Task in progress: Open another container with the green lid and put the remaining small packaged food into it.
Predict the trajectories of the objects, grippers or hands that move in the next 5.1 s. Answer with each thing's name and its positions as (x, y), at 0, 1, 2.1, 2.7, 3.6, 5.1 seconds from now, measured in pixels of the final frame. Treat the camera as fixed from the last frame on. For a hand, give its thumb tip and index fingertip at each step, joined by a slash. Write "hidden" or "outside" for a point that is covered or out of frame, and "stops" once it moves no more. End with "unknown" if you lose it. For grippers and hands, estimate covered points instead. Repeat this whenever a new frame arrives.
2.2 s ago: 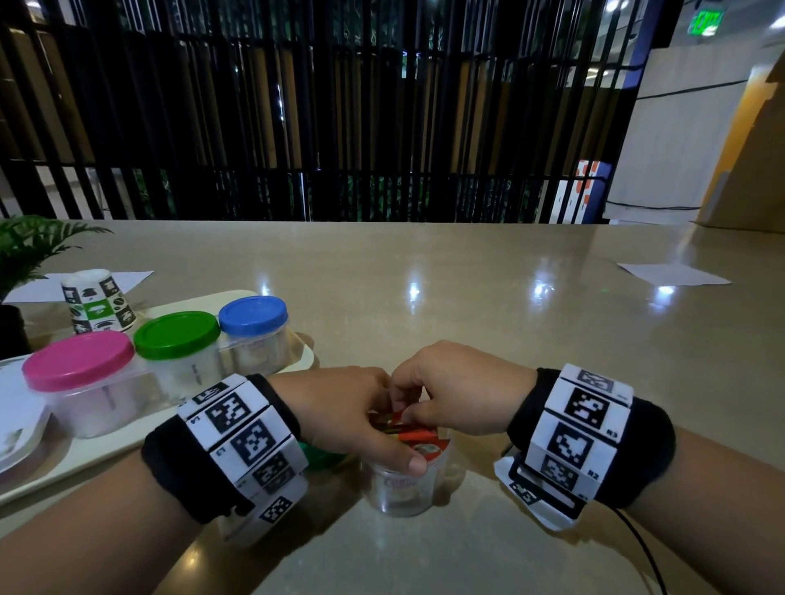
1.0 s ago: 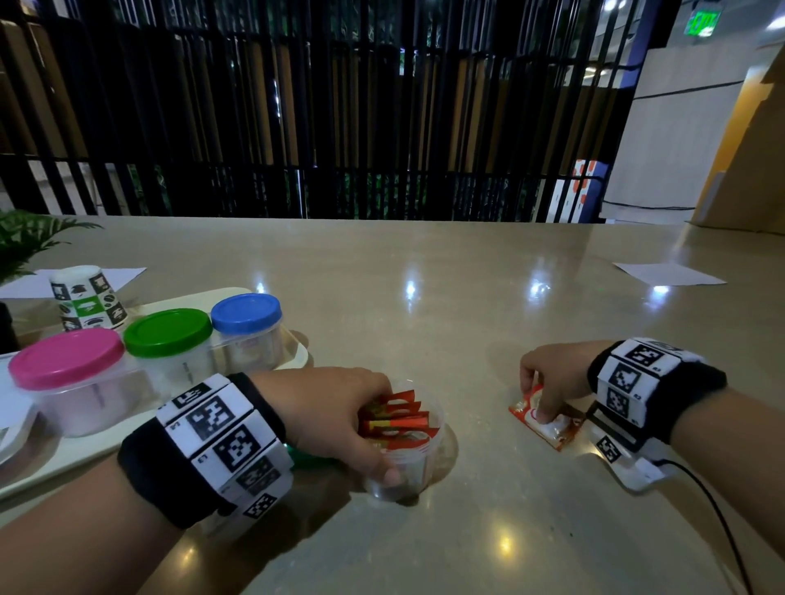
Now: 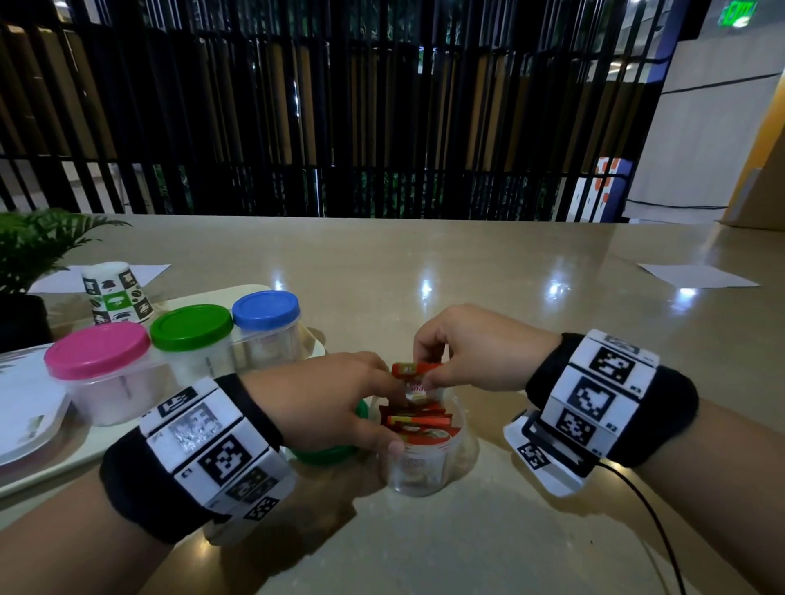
clear plastic jar for snack packets: (420, 456) (419, 457) (410, 447) (413, 453) (420, 473) (438, 407)
dark green lid: (328, 449) (328, 449) (335, 423) (411, 384) (423, 423) (403, 385)
red snack packet: (416, 384) (410, 402) hidden hidden hidden hidden
left hand: (412, 445)/(419, 395) (411, 441)/(414, 387) (342, 464)/(370, 389) (425, 417)/(396, 353) (421, 468)/(429, 378) (425, 456)/(443, 323)
right hand: (415, 379)/(418, 374) (396, 406)/(393, 356) (405, 463)/(389, 376) (414, 472)/(413, 322) (428, 480)/(399, 384) (425, 466)/(418, 370)

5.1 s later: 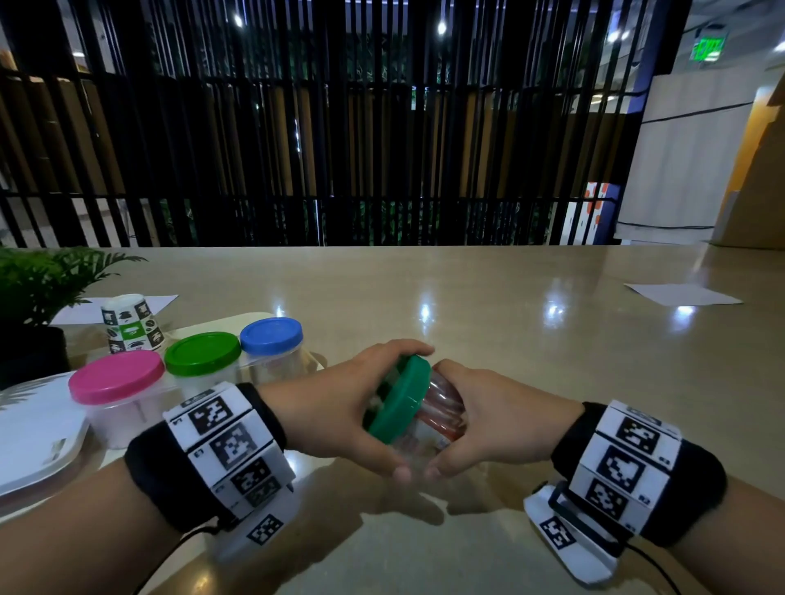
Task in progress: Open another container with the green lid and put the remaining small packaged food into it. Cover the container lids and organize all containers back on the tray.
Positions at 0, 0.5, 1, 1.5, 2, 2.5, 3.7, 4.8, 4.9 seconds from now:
clear plastic jar for snack packets: (432, 421) (437, 429) (435, 424) (434, 402) (405, 380) (315, 290) (220, 334) (203, 324) (203, 324)
dark green lid: (397, 399) (401, 409) (401, 404) (402, 380) (386, 353) (305, 250) (230, 312) (201, 305) (201, 305)
left hand: (419, 465)/(434, 343) (412, 464)/(442, 361) (419, 461)/(436, 360) (430, 444)/(420, 319) (411, 393)/(399, 305) (321, 282)/(309, 222) (244, 328)/(231, 295) (125, 245)/(107, 255) (39, 274)/(36, 287)
right hand: (420, 475)/(413, 387) (425, 484)/(408, 388) (423, 487)/(409, 391) (417, 462)/(413, 380) (385, 439)/(389, 358) (355, 353)/(354, 303) (335, 364)/(326, 338) (331, 361)/(327, 353) (325, 363)/(322, 353)

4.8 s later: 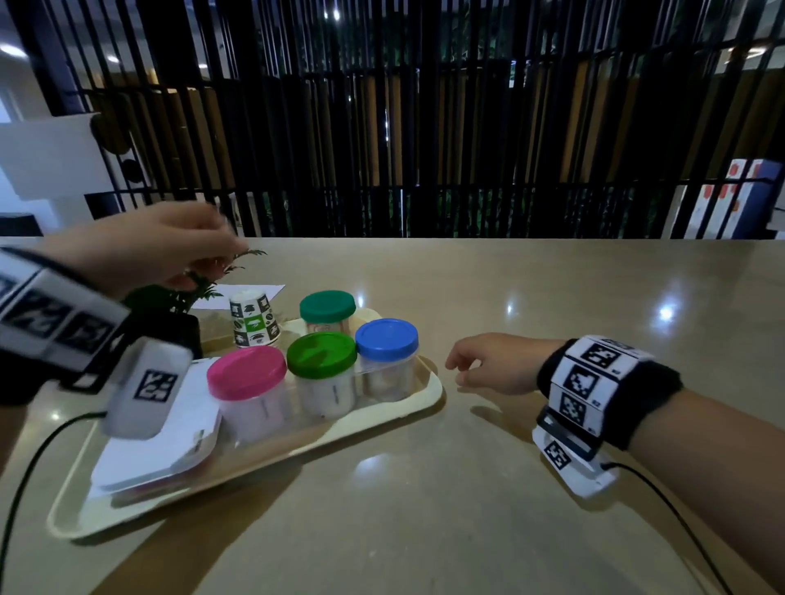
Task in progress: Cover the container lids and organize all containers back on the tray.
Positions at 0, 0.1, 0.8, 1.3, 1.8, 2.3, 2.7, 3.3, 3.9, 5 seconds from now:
clear plastic jar for snack packets: (329, 325) (329, 325) (329, 325) (404, 317) (483, 313) (507, 316) stops
dark green lid: (328, 305) (328, 305) (328, 305) (403, 297) (484, 294) (507, 296) stops
cream serving tray: (270, 439) (270, 439) (277, 436) (353, 410) (431, 396) (450, 395) stops
jar with pink lid: (253, 393) (253, 393) (253, 393) (336, 369) (407, 353) (424, 351) (424, 351) (424, 351) (424, 351) (432, 348)
jar with blue lid: (388, 358) (388, 358) (388, 358) (465, 355) (540, 360) (559, 364) stops
flat box with white lid: (172, 436) (172, 436) (172, 436) (263, 386) (346, 356) (363, 352) (370, 347) (364, 342) stops
left hand: (266, 245)/(248, 254) (191, 272)/(188, 285) (146, 409)/(125, 428) (249, 360)/(223, 373) (340, 340)/(318, 349) (371, 340)/(342, 349) (403, 389)/(389, 328) (400, 391)/(383, 335) (413, 368)/(385, 299) (432, 345)/(425, 328)
right hand: (455, 375)/(447, 363) (449, 377)/(441, 363) (448, 403)/(429, 391) (512, 398)/(503, 399) (592, 415)/(576, 411) (613, 424)/(600, 424) (611, 422)/(597, 423) (613, 417)/(596, 420) (596, 394)/(602, 342) (584, 353)/(571, 327)

